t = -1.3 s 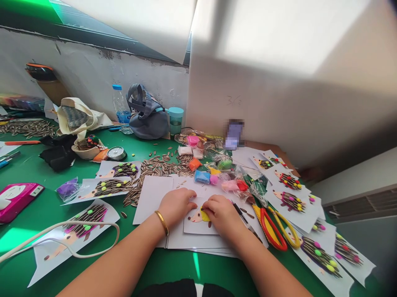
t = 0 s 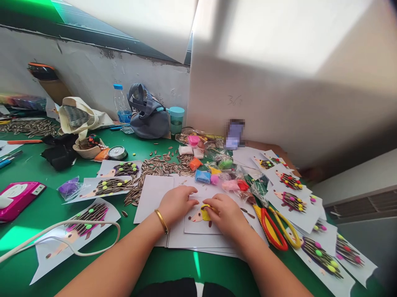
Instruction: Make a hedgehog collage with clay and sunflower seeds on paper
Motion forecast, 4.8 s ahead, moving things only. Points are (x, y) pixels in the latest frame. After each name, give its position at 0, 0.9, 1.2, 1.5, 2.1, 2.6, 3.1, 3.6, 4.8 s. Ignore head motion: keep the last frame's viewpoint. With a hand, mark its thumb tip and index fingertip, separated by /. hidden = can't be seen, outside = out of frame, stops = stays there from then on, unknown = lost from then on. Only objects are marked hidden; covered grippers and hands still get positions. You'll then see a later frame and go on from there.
striped sunflower seed: hidden (189, 192) (190, 190) (207, 201) (210, 209) (206, 213) (205, 212) (206, 213) hidden
left hand: (197, 201)/(197, 192) (191, 193)/(191, 193) (192, 190)/(193, 192) (205, 199)/(206, 202) (197, 194)/(197, 197) (194, 198)/(194, 199) (194, 198)/(194, 199) (193, 182)/(198, 188) (208, 197)/(199, 205)
right hand: (209, 207)/(203, 203) (213, 200)/(206, 198) (213, 200)/(207, 197) (207, 205)/(205, 200) (213, 210)/(207, 209) (209, 212)/(204, 213) (211, 214)/(207, 218) (216, 206)/(209, 204) (208, 203)/(204, 199)

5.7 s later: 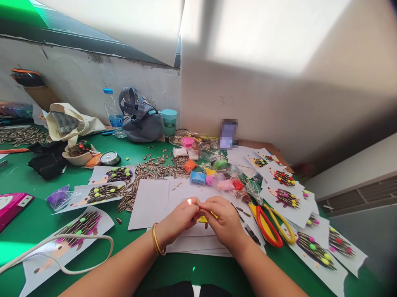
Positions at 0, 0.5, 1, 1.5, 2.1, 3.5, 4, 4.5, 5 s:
striped sunflower seed: hidden hidden (199, 203) (199, 203) hidden (202, 204) (209, 201) (204, 201) (204, 203)
left hand: (199, 210)/(197, 213) (196, 208)/(196, 212) (198, 208)/(197, 214) (195, 207)/(197, 214) (198, 209)/(198, 218) (199, 201)/(194, 212) (187, 191)/(185, 196) (202, 201)/(201, 206) (202, 201)/(204, 207)
right hand: (203, 209)/(197, 206) (202, 209)/(195, 205) (204, 206)/(199, 208) (203, 206)/(197, 204) (204, 208)/(200, 212) (204, 204)/(203, 203) (210, 199)/(208, 198) (206, 205)/(202, 203) (208, 204)/(205, 205)

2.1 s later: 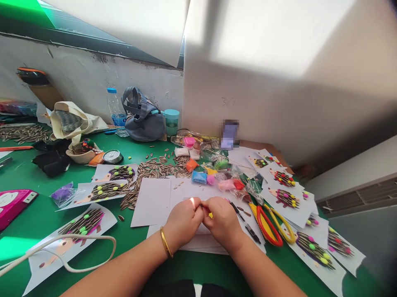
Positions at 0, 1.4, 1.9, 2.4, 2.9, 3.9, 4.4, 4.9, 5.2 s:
striped sunflower seed: hidden (204, 202) (210, 200) (205, 199) (206, 202) (204, 217) stops
left hand: (200, 208)/(199, 217) (200, 200)/(196, 210) (189, 190)/(187, 195) (204, 199)/(203, 205) (203, 199)/(205, 206) (198, 227)/(200, 209) (198, 227)/(200, 209) (197, 189)/(206, 202) (202, 192)/(210, 208)
right hand: (206, 207)/(202, 210) (206, 202)/(204, 201) (211, 198)/(209, 197) (208, 204)/(204, 201) (209, 203)/(207, 203) (208, 216)/(210, 221) (208, 216)/(210, 221) (208, 213)/(205, 211) (199, 216)/(196, 212)

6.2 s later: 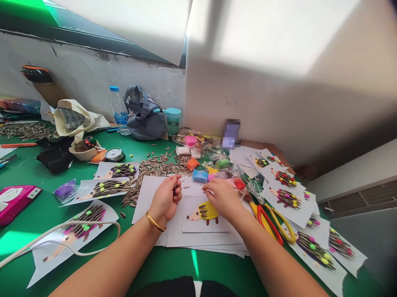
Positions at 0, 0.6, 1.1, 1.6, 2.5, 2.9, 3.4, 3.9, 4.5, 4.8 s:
striped sunflower seed: hidden hidden hidden (192, 185) (204, 201) (203, 204) (203, 205) (203, 204) hidden hidden
right hand: (206, 190)/(202, 191) (191, 186)/(190, 186) (191, 190)/(190, 189) (196, 185)/(195, 186) (206, 202)/(205, 202) (210, 203)/(204, 204) (208, 203)/(203, 206) (208, 204)/(202, 205) (209, 203)/(207, 206) (209, 203)/(206, 206)

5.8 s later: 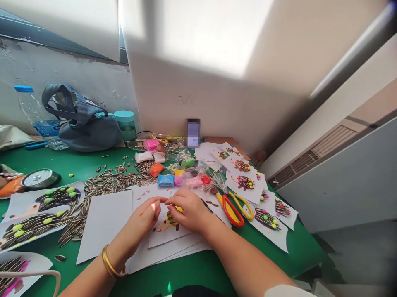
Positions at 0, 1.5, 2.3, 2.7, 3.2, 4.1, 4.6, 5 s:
left hand: (160, 203)/(168, 200) (166, 202)/(159, 219) (163, 209)/(157, 220) (166, 209)/(161, 219) (164, 203)/(163, 213) (163, 206)/(162, 210) (162, 207)/(161, 212) (163, 208)/(163, 207)
right hand: (170, 206)/(165, 205) (166, 208)/(166, 208) (163, 212)/(164, 212) (166, 208)/(165, 213) (169, 207)/(162, 212) (165, 210)/(166, 215) (163, 209)/(160, 216) (168, 211)/(165, 218)

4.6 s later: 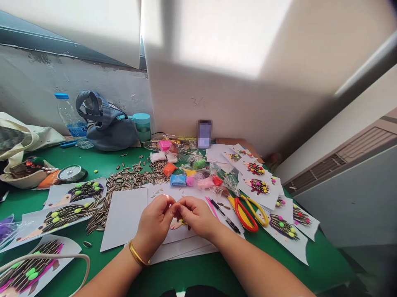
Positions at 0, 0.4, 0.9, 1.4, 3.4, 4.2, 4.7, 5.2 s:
striped sunflower seed: hidden hidden (185, 198) (180, 200) (189, 205) (187, 208) (186, 209) hidden
left hand: (176, 204)/(175, 209) (177, 205)/(177, 205) (168, 200)/(168, 202) (178, 202)/(181, 197) (178, 197)/(175, 204) (179, 198)/(176, 204) (179, 198)/(178, 204) (181, 201)/(185, 211)
right hand: (178, 207)/(175, 213) (182, 209)/(179, 215) (188, 201)/(187, 208) (185, 204)/(181, 210) (193, 205)/(187, 205) (189, 206)/(185, 207) (188, 207)/(184, 209) (185, 207)/(181, 203)

